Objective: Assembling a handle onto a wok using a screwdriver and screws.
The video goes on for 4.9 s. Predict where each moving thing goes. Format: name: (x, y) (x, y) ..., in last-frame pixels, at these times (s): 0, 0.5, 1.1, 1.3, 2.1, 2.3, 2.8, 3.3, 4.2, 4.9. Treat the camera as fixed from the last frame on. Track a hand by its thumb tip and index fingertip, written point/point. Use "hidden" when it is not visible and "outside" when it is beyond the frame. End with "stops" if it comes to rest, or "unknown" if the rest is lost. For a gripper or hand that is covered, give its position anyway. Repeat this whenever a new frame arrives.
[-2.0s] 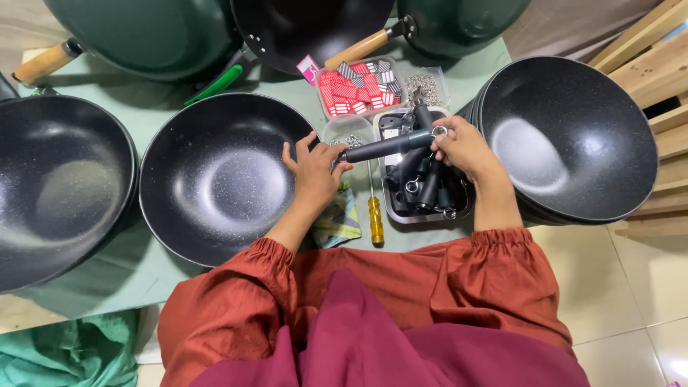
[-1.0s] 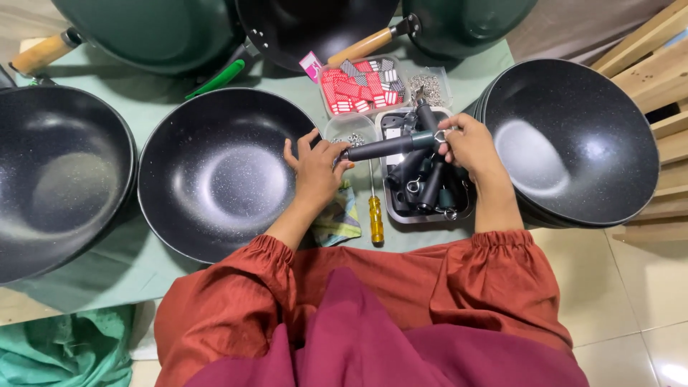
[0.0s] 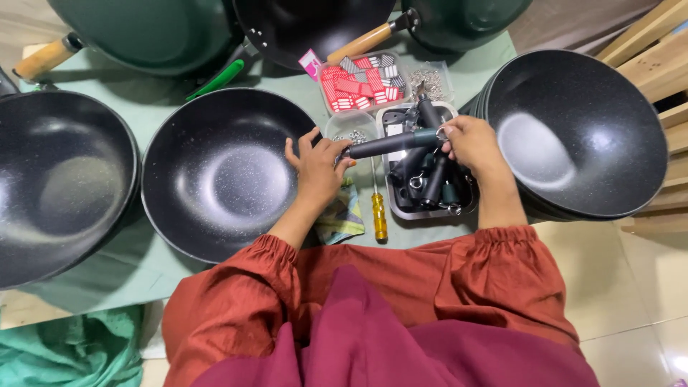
right hand: (449, 128)/(442, 129) (442, 135)/(442, 129) (446, 126)/(440, 132) (444, 125)/(440, 132) (444, 127)/(441, 125) (442, 141)/(443, 127) (439, 126)/(437, 133) (438, 128)/(436, 139) (441, 119)/(438, 119) (441, 139)/(438, 126)

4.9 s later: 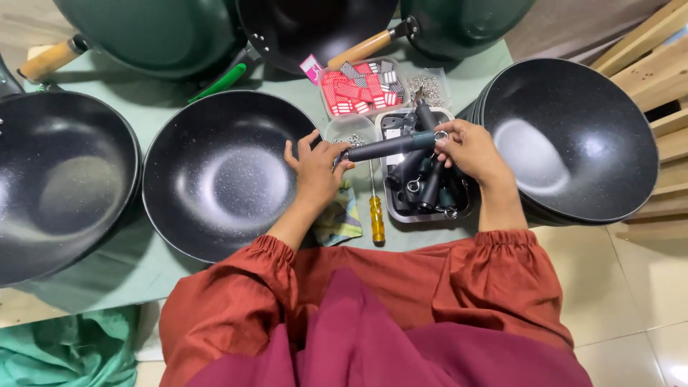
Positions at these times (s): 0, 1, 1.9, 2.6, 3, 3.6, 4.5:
right hand: (439, 143)/(436, 131) (443, 136)/(439, 147) (444, 130)/(438, 127) (438, 146)/(438, 128) (438, 131)/(435, 136) (438, 128)/(436, 138) (441, 135)/(435, 128)

